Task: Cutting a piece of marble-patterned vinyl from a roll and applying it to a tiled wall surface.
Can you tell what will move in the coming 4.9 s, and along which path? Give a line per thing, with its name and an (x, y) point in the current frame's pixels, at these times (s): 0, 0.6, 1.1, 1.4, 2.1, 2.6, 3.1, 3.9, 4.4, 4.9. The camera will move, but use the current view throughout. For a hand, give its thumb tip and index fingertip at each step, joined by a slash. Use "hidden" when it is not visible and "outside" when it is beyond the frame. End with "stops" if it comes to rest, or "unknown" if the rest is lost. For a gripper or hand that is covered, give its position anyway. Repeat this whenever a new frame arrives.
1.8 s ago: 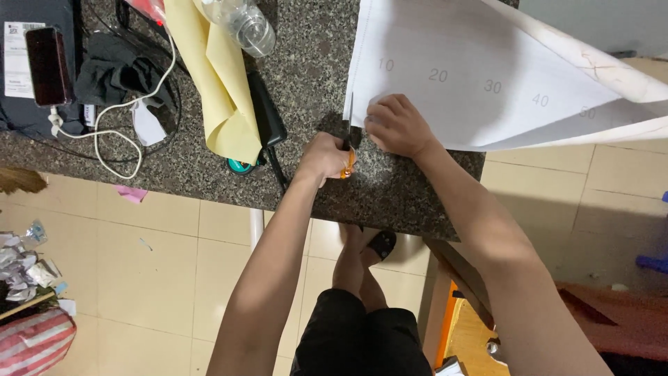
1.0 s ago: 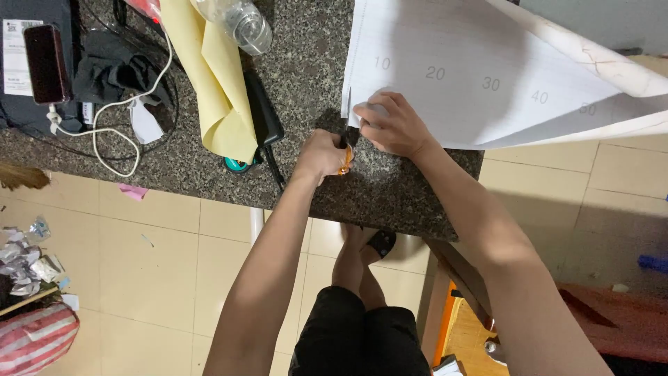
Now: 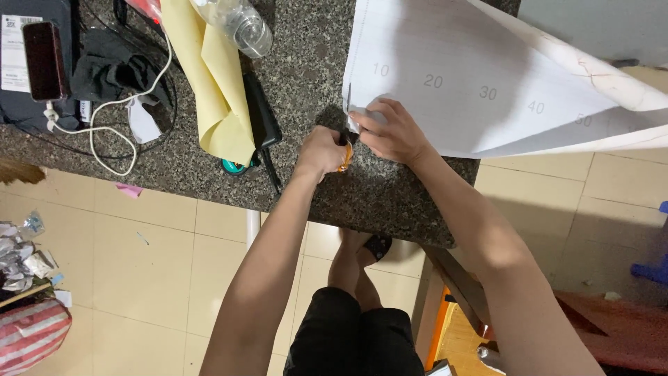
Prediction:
orange-handled scissors: (344, 133) (342, 131) (332, 129) (331, 119) (335, 114) (337, 111) (338, 104) (334, 101) (329, 110) (326, 136)
marble-patterned vinyl sheet: (478, 78) (475, 83) (470, 94) (470, 91) (471, 94) (473, 94) (473, 92) (474, 92) (472, 91) (479, 115)
left hand: (355, 149)/(346, 143) (351, 149)/(339, 138) (330, 143)/(319, 131) (330, 136)/(320, 123) (335, 135)/(325, 123) (337, 134)/(328, 120) (341, 126)/(330, 111) (336, 119)/(326, 108) (340, 124)/(322, 120) (328, 152)/(323, 138)
right hand: (361, 126)/(369, 134) (366, 109)/(376, 103) (348, 107)/(359, 39) (351, 110)/(362, 37) (348, 106)/(367, 22) (347, 105)/(370, 25) (346, 100)/(370, 25) (354, 90)/(369, 27) (356, 82)/(368, 27) (359, 101)/(384, 44)

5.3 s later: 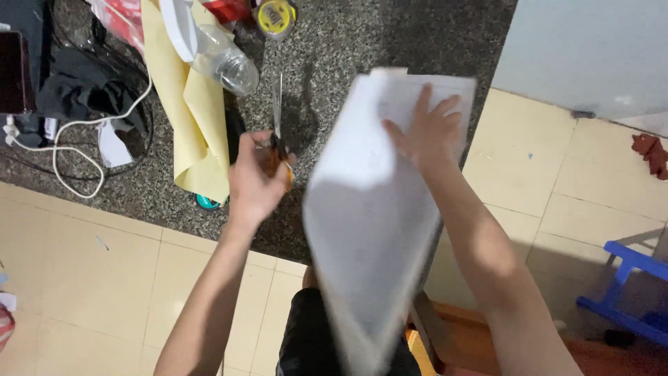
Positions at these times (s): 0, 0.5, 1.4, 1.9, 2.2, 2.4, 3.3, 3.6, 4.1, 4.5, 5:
orange-handled scissors: (278, 141) (367, 166) (366, 228) (208, 265) (266, 227) (315, 214) (395, 157) (367, 187) (330, 233) (397, 154) (455, 137)
marble-patterned vinyl sheet: (374, 204) (347, 188) (394, 206) (416, 231) (390, 232) (401, 192) (398, 181) (401, 203) (410, 241) (418, 285) (427, 281)
left hand: (294, 167)/(281, 140) (361, 194)/(357, 167) (353, 253)/(359, 227) (214, 286)/(205, 259) (262, 250)/(259, 222) (300, 233)/(306, 205) (377, 169)/(396, 152) (359, 199)/(370, 177) (338, 243)/(349, 226) (400, 170)/(411, 153) (436, 138)/(435, 131)
right hand: (384, 125)/(427, 90) (424, 185)/(458, 199) (404, 250)/(404, 218) (390, 270)/(410, 243) (364, 269)/(372, 231) (368, 238)/(367, 202) (383, 232)/(388, 199) (392, 199)/(404, 188) (381, 230)/(405, 196) (398, 218)/(415, 222) (424, 211)/(441, 202)

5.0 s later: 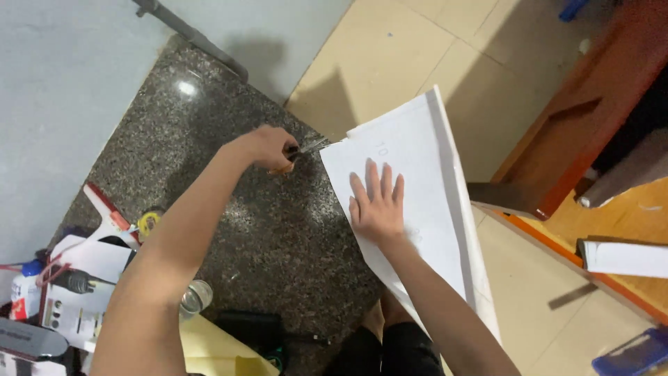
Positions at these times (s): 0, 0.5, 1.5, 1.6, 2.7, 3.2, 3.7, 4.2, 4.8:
orange-handled scissors: (299, 151) (339, 136) (332, 134) (327, 133) (271, 146) (271, 144) (274, 144) (277, 142) (279, 137)
marble-patterned vinyl sheet: (417, 219) (409, 215) (412, 188) (412, 184) (370, 185) (365, 194) (363, 195) (359, 197) (356, 200)
thin curled vinyl strip: hidden hidden (348, 147) (345, 151) (299, 157) (302, 161) (294, 161) (287, 165) (294, 161)
left hand: (292, 169)/(288, 165) (330, 145)/(337, 130) (323, 148)/(335, 122) (316, 146)/(327, 118) (260, 157)/(276, 136) (258, 159)/(273, 142) (259, 158)/(276, 140) (263, 155)/(282, 137) (268, 152)/(285, 131)
right hand: (350, 199)/(350, 179) (345, 192)/(348, 166) (434, 115)/(436, 111) (431, 107)/(432, 101) (384, 105)/(387, 102) (377, 113)/(380, 111) (377, 110)/(382, 112) (375, 111)/(379, 116) (368, 116)/(373, 121)

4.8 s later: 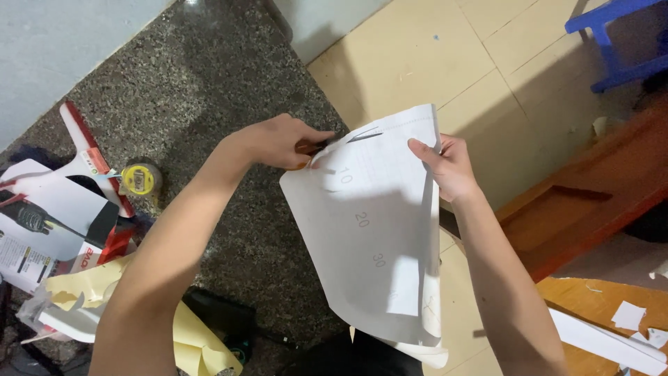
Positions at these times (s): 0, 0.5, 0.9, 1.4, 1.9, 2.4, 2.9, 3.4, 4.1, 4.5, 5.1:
orange-handled scissors: (326, 144) (330, 145) (328, 145) (331, 142) (332, 141) (338, 141) (339, 141) (339, 139) (347, 135) (355, 133) (255, 164)
marble-patterned vinyl sheet: (373, 225) (369, 226) (366, 228) (361, 229) (358, 229) (359, 229) (358, 230) (354, 231) (352, 231) (350, 237) (373, 222)
thin curled vinyl strip: (322, 162) (344, 158) (337, 164) (356, 155) (369, 150) (362, 153) (359, 157) (352, 159) (350, 166) (364, 167) (258, 118)
left hand: (310, 159)/(332, 139) (312, 160)/(336, 138) (312, 160)/(333, 140) (313, 160)/(335, 136) (313, 157)/(334, 135) (318, 157)/(340, 134) (319, 158)/(341, 136) (323, 156)/(345, 134) (330, 153)/(352, 130) (332, 151)/(353, 130) (275, 164)/(252, 145)
right hand: (416, 146)/(418, 152) (409, 147)/(413, 154) (397, 148)/(400, 155) (391, 151)/(394, 158) (405, 139)/(398, 150) (403, 139)/(396, 152) (399, 138)/(393, 152) (393, 139)/(386, 153) (383, 139)/(377, 154) (375, 142)/(371, 157) (411, 115)/(407, 129)

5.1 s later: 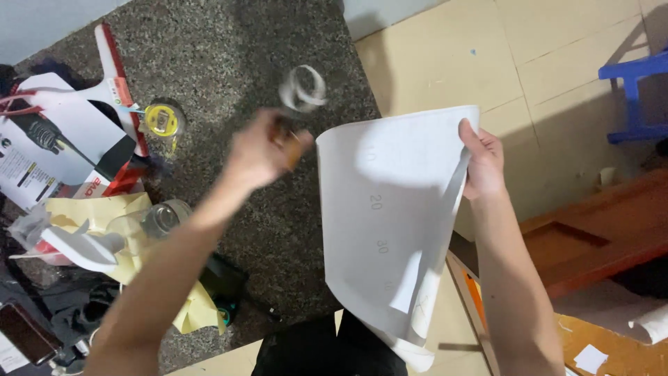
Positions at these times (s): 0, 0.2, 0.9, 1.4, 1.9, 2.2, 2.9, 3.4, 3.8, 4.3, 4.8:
orange-handled scissors: (289, 134) (297, 142) (279, 142) (267, 129) (265, 161) (270, 167) (271, 148) (300, 150) (318, 170) (309, 178) (283, 166)
marble-patterned vinyl sheet: (391, 217) (391, 218) (378, 221) (374, 210) (379, 216) (369, 226) (430, 206) (424, 180) (385, 213) (374, 167) (392, 189)
thin curled vinyl strip: (304, 89) (282, 123) stops
left hand: (310, 138)/(289, 114) (312, 159)/(299, 139) (296, 164)/(292, 143) (287, 148)/(279, 125) (282, 173)/(276, 157) (282, 180)/(280, 163) (283, 163)/(276, 143) (307, 184)/(325, 158) (330, 207)/(329, 175) (317, 175)/(330, 161) (298, 177)/(292, 165)
right hand: (457, 120)/(447, 133) (460, 124)/(453, 134) (432, 148)/(444, 122) (423, 154)/(430, 122) (360, 149)/(418, 113) (401, 145)/(415, 123) (467, 142)/(478, 123) (395, 247)/(378, 219) (354, 249)/(364, 178) (430, 216)/(440, 204) (360, 233)/(335, 221)

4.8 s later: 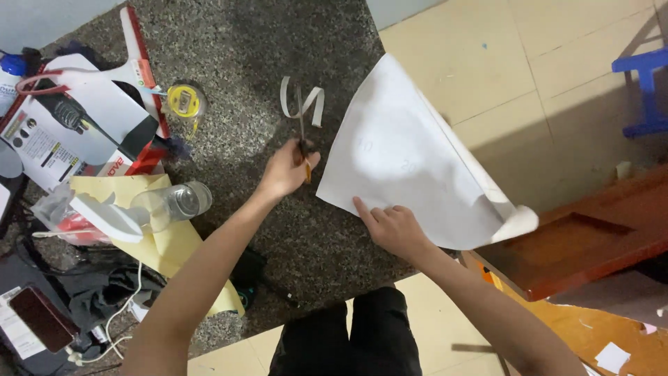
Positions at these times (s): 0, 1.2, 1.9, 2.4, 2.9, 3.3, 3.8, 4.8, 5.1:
orange-handled scissors: (303, 144) (397, 172) (394, 169) (402, 163) (400, 167) (403, 165) (401, 163) (390, 161) (388, 163)
marble-patterned vinyl sheet: (412, 167) (500, 148) (555, 178) (545, 178) (537, 181) (536, 180) (528, 182) (498, 184) (490, 188)
left hand: (318, 155)/(311, 144) (414, 184)/(399, 164) (400, 183)/(395, 149) (400, 191)/(397, 152) (393, 192)/(400, 149) (387, 188)/(403, 147) (386, 185)/(403, 141) (373, 184)/(394, 142) (371, 186)/(389, 144)
right hand: (380, 213)/(355, 200) (536, 105)/(551, 111) (604, 130)/outside (585, 131)/(649, 155) (585, 150)/(629, 163) (582, 152)/(606, 153) (569, 153)/(577, 139) (532, 159)/(550, 163) (524, 163)/(537, 165)

